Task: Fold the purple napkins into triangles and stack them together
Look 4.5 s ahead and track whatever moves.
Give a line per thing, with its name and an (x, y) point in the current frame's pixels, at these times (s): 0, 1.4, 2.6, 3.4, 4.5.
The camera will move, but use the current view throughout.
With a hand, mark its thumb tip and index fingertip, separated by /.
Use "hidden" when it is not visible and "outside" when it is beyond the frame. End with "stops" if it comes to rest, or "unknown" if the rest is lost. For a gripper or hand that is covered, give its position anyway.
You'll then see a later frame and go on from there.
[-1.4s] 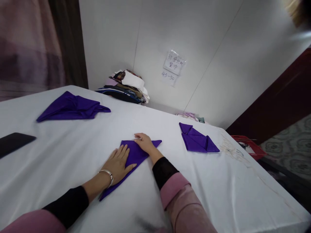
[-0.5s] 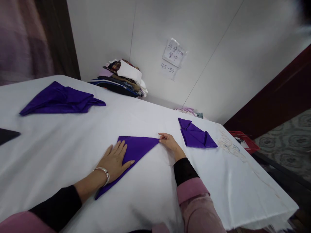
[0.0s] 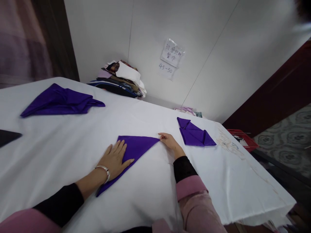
purple cloth napkin: (132, 151) (132, 151) (130, 152) (127, 156) (125, 156)
left hand: (133, 159)/(126, 145) (133, 159)/(127, 145) (133, 159)/(127, 145) (122, 144)/(119, 144) (120, 143)/(119, 145)
right hand: (161, 140)/(157, 135) (157, 140)/(159, 141) (140, 142)/(138, 136) (134, 150)/(133, 141) (132, 148)/(131, 138)

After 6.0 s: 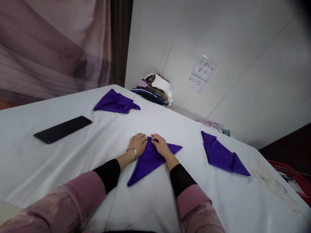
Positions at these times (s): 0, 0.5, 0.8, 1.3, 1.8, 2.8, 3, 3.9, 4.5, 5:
purple cloth napkin: (150, 157) (150, 157) (150, 158) (150, 159) (151, 156) (153, 154) (154, 153) (162, 152) stops
left hand: (146, 141)/(148, 140) (146, 141)/(148, 139) (146, 142)/(147, 138) (148, 145)/(152, 143) (150, 146)/(151, 145) (141, 145)/(151, 145) (143, 144)/(151, 145) (150, 150)/(146, 153) (149, 151)/(143, 153) (148, 151)/(143, 153)
right hand: (152, 141)/(150, 140) (152, 142)/(150, 140) (152, 142)/(150, 140) (152, 141)/(150, 136) (160, 146)/(162, 139) (141, 174)/(135, 165) (140, 171)/(137, 167) (172, 145)/(175, 141) (173, 145)/(174, 143) (173, 145)/(173, 146)

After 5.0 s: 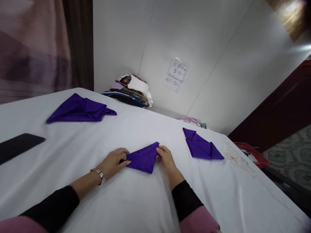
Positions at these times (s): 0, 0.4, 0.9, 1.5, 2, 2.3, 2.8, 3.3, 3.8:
purple cloth napkin: (145, 159) (146, 159) (146, 158) (145, 157) (146, 155) (145, 155) (146, 155) (136, 162) (132, 161)
left hand: (131, 161)/(124, 165) (130, 161)/(124, 165) (130, 159)/(124, 164) (130, 157)/(125, 161) (129, 156)/(125, 160) (129, 156)/(126, 160) (129, 154)/(125, 160) (118, 151)/(118, 151) (154, 181)/(151, 161)
right hand: (157, 148)/(157, 149) (157, 148)/(158, 151) (158, 147)/(158, 149) (156, 144)/(158, 141) (157, 143)/(157, 141) (156, 143)/(156, 141) (157, 143)/(156, 140) (156, 156)/(155, 157) (158, 156)/(156, 159)

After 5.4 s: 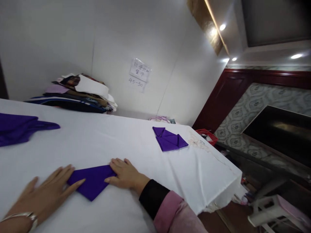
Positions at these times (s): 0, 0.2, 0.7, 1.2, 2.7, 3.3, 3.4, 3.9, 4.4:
right hand: (104, 182)/(108, 163) (104, 182)/(107, 164) (104, 182)/(108, 165) (105, 182)/(108, 164) (116, 178)/(120, 161) (99, 189)/(101, 168) (106, 185)/(107, 166) (113, 181)/(116, 162) (114, 180)/(116, 162)

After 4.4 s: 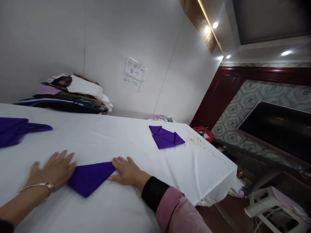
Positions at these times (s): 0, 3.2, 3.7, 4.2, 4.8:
purple cloth napkin: (88, 177) hidden (86, 177) (87, 178) (89, 188)

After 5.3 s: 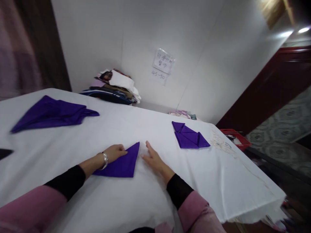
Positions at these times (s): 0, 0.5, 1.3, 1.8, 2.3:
purple cloth napkin: (122, 164) (130, 162) (133, 148) (156, 148) (186, 141)
left hand: (128, 152)/(123, 154) (134, 153)/(128, 154) (136, 138)/(136, 138) (148, 142)/(148, 139) (169, 143)/(167, 142)
right hand: (140, 156)/(146, 141) (141, 145)/(138, 145) (143, 156)/(141, 149) (160, 157)/(159, 151) (189, 143)/(189, 137)

